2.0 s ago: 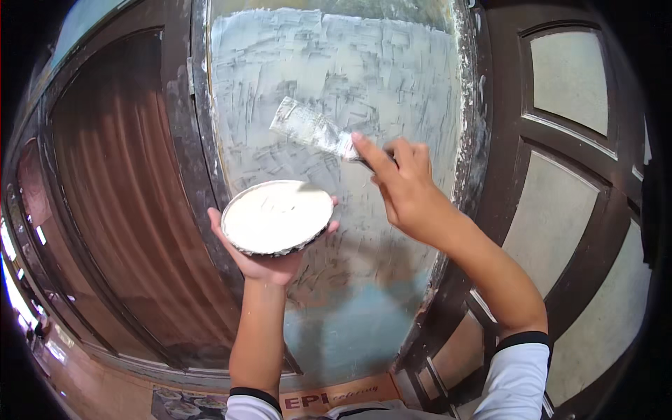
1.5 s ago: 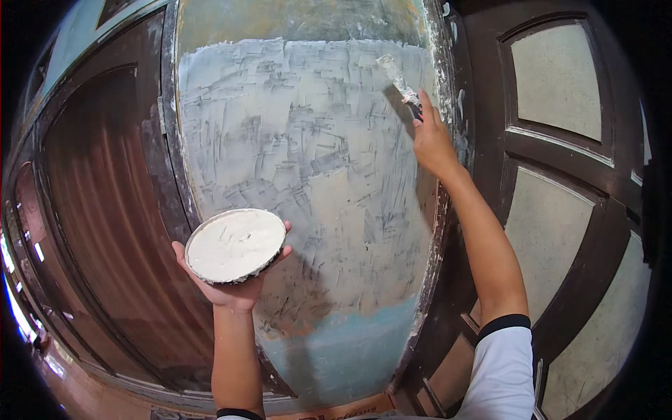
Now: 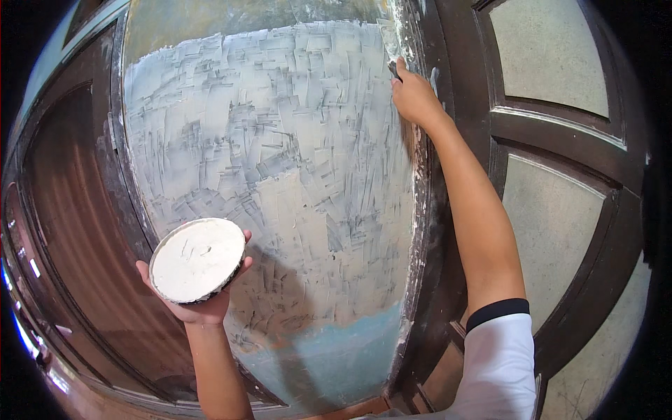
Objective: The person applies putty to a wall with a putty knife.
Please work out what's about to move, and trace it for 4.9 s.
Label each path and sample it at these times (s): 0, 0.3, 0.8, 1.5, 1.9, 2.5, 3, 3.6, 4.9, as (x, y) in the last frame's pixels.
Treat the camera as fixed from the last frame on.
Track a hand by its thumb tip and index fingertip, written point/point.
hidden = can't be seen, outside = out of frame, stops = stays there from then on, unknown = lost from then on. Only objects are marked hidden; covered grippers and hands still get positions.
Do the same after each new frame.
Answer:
round tub of white putty: (197, 260) (192, 265) (190, 269) (186, 272) (184, 278) (184, 282) (177, 284) (173, 287) (176, 295)
putty knife with black and red handle: (394, 57) (396, 55) (395, 71) (403, 49) (397, 73) (397, 69) (396, 75) (402, 61) (389, 75)
left hand: (137, 265)/(192, 216) (133, 269)/(184, 221) (135, 272)/(185, 226) (132, 275)/(181, 232) (131, 281)/(180, 238) (132, 285)/(180, 242) (127, 288)/(170, 244) (123, 293)/(166, 247) (124, 297)/(166, 253)
right hand: (392, 83)/(400, 59) (395, 79)/(404, 57) (393, 94)/(402, 71) (399, 74)/(408, 53) (398, 101)/(407, 76) (397, 98)/(405, 70) (395, 102)/(405, 75) (398, 90)/(408, 66) (390, 102)/(395, 77)

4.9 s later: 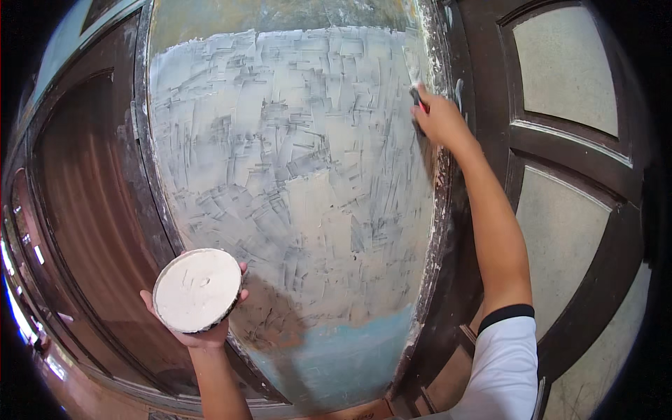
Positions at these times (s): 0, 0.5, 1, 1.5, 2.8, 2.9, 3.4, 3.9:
round tub of white putty: (197, 291) (201, 290) (216, 309) (232, 334) (216, 366) (220, 367) (228, 366) (239, 352)
putty knife with black and red handle: (415, 82) (426, 83) (420, 149) (293, 351) (280, 349) (289, 352) (291, 352) (304, 337)
left hand: (141, 292)/(189, 247) (144, 291)/(194, 248) (159, 303)/(212, 263) (174, 323)/(225, 293) (151, 348)/(210, 317) (154, 348)/(212, 318) (162, 348)/(214, 316) (172, 336)/(232, 304)
right hand: (415, 109)/(420, 84) (422, 113)/(429, 89) (431, 190)/(429, 162) (340, 359)/(312, 342) (319, 352)/(311, 343) (326, 345)/(318, 343) (339, 370)/(321, 349) (361, 341)/(325, 323)

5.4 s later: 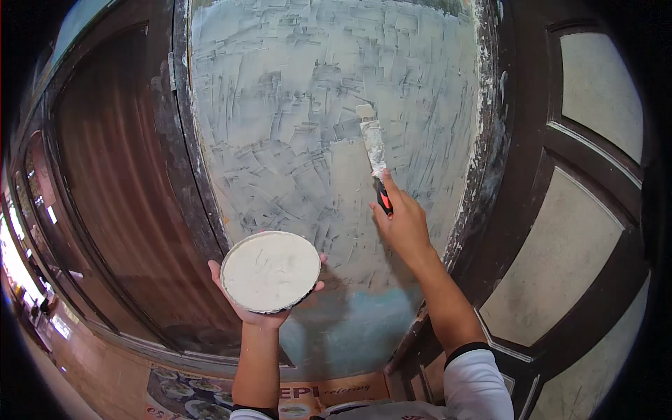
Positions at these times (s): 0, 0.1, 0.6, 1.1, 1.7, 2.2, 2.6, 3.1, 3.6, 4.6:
round tub of white putty: (270, 272) (264, 272) (248, 286) (238, 293) (240, 296) (236, 296) (236, 299) (246, 306) (241, 313) (259, 305)
putty knife with black and red handle: (377, 164) (378, 157) (382, 154) (379, 148) (381, 151) (377, 154) (372, 159) (328, 290) (337, 278) (322, 309)
left hand: (208, 262)/(267, 228) (202, 261)/(262, 227) (189, 272)/(250, 242) (182, 280)/(241, 252) (183, 283)/(237, 255) (181, 283)/(233, 255) (183, 286)/(237, 258) (190, 285)/(247, 260) (186, 292)/(240, 265) (208, 288)/(255, 266)
right hand: (371, 206)/(386, 167) (371, 199)/(386, 160) (372, 195)/(390, 159) (369, 189)/(386, 153) (373, 193)/(385, 164) (370, 197)/(382, 168) (379, 209)/(383, 181) (354, 301)/(342, 289) (359, 294)/(352, 281) (355, 315)/(341, 304)

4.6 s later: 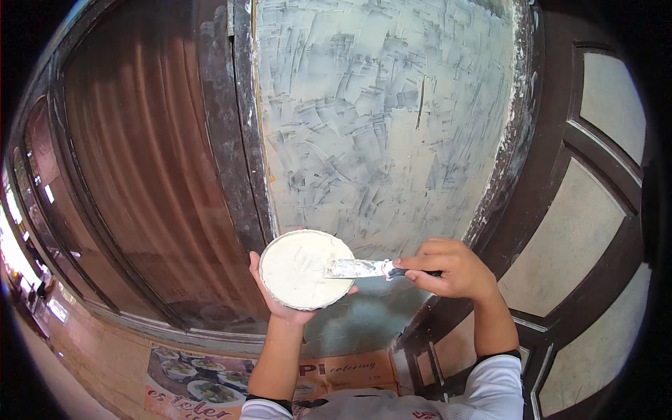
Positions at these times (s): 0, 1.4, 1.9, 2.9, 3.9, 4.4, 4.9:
round tub of white putty: (307, 270) (321, 258) (312, 263) (295, 266) (283, 269) (274, 269) (268, 274)
putty knife with black and red handle: (380, 270) (399, 227) (445, 118) (433, 122) (434, 128) (428, 150) (424, 168)
left hand: (248, 252)/(303, 228) (259, 236)/(330, 212) (251, 243)/(319, 218) (236, 249)/(302, 224) (224, 255)/(286, 226) (213, 256)/(276, 226) (211, 261)/(273, 232)
right hand: (413, 275)/(400, 263) (430, 244)/(423, 226) (444, 153)/(451, 127) (424, 156)/(438, 131) (425, 165)/(434, 142) (420, 180)/(429, 159) (421, 193)/(430, 173)

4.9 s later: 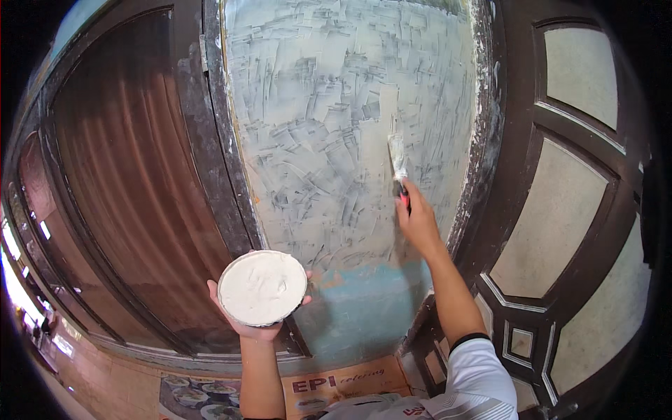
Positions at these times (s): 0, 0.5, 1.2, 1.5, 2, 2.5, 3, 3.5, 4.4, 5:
round tub of white putty: (261, 288) (261, 289) (268, 284) (273, 285) (267, 284) (264, 284) (261, 286) (265, 286) (298, 289) (293, 291)
putty knife with black and red handle: (399, 172) (397, 192) (404, 155) (397, 149) (397, 117) (394, 146) (393, 180) (396, 183) (363, 274) (374, 257)
left hand: (208, 280)/(262, 248) (207, 283)/(258, 249) (214, 276)/(267, 245) (217, 277)/(272, 246) (211, 278)/(264, 247) (209, 277)/(263, 246) (210, 278)/(261, 249) (214, 278)/(264, 249) (245, 277)/(299, 255) (243, 279)/(296, 255)
right hand: (399, 197)/(406, 176) (396, 215)/(403, 196) (401, 185)/(409, 165) (394, 179)/(401, 161) (394, 150)/(401, 132) (391, 177)/(398, 161) (390, 205)/(397, 189) (391, 203)/(399, 191) (389, 280)/(384, 270) (392, 266)/(388, 255)

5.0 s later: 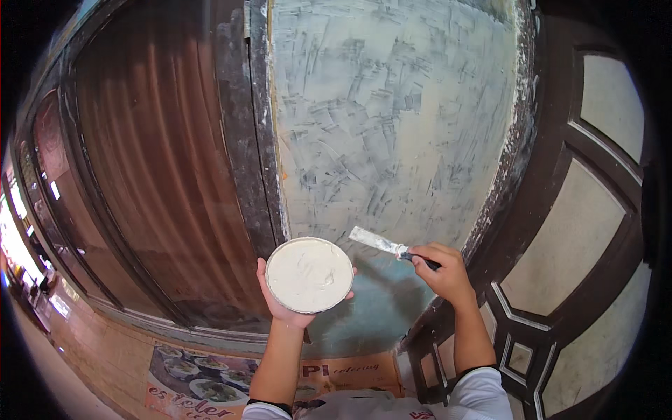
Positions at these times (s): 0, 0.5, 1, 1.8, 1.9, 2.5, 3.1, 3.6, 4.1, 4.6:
round tub of white putty: (309, 275) (302, 273) (304, 271) (316, 266) (314, 267) (329, 237) (351, 198) (346, 174) (371, 172) (399, 186)
putty knife with black and red handle: (395, 250) (366, 269) (382, 241) (380, 262) (392, 257) (405, 211) (456, 84) (510, 26) (503, 23) (501, 33)
left hand: (257, 257)/(316, 238) (248, 261)/(302, 238) (251, 257)/(311, 237) (261, 250)/(319, 229) (260, 251)/(318, 229) (267, 218)/(332, 194) (286, 174)/(359, 156) (282, 153)/(351, 131) (312, 151)/(374, 132) (345, 163)/(405, 147)
right hand: (412, 262)/(409, 250) (395, 274)/(382, 264) (410, 234)/(398, 238) (415, 259)/(403, 250) (422, 252)/(412, 245) (434, 225)/(429, 208) (474, 124)/(474, 88) (513, 42)/(517, 32) (501, 36)/(506, 26) (503, 48)/(505, 35)

